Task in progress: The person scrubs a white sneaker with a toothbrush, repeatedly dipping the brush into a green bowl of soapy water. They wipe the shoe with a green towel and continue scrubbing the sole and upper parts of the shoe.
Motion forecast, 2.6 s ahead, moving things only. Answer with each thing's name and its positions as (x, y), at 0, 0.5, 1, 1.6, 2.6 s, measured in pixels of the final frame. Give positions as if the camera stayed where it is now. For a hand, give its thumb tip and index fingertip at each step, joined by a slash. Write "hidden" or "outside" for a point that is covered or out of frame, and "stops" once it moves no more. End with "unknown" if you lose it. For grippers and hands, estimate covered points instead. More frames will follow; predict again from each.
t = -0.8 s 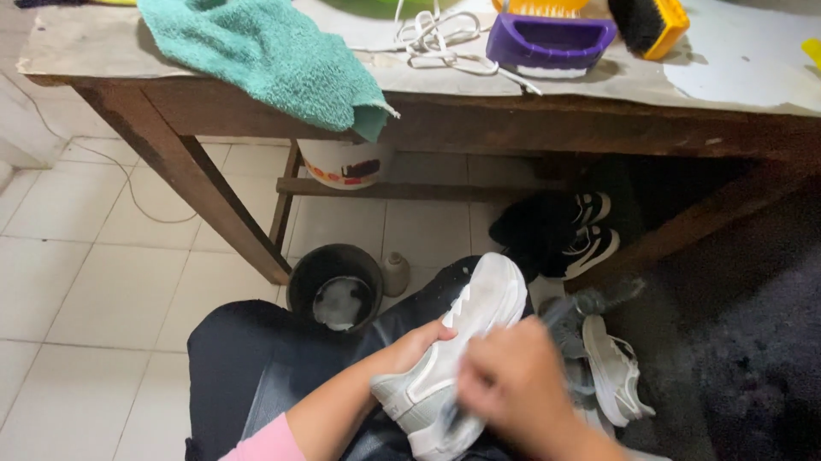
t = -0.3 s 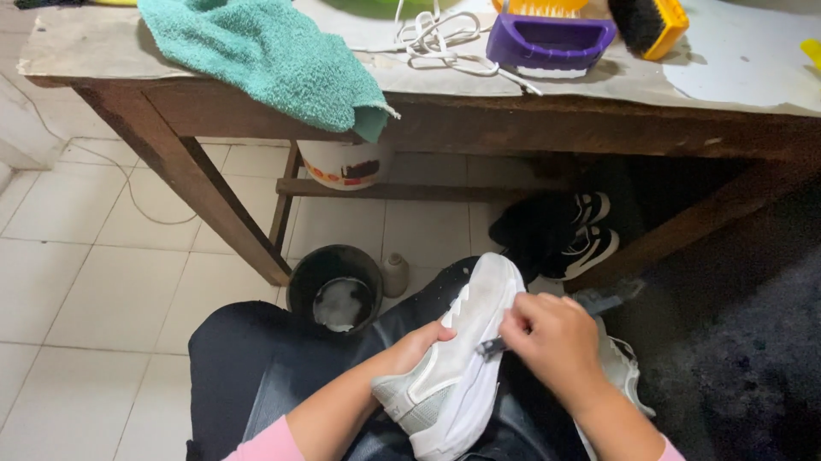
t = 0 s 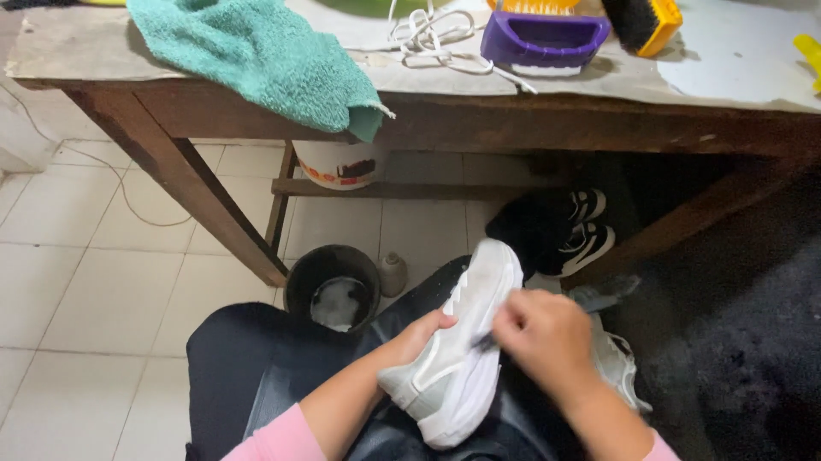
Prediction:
dark gray toothbrush: (545, 319) (511, 377) (563, 322) (561, 318) (533, 390)
right hand: (503, 321)/(515, 339) (474, 360)/(491, 381) (508, 321)/(515, 338) (503, 323)/(510, 335) (495, 362)/(518, 388)

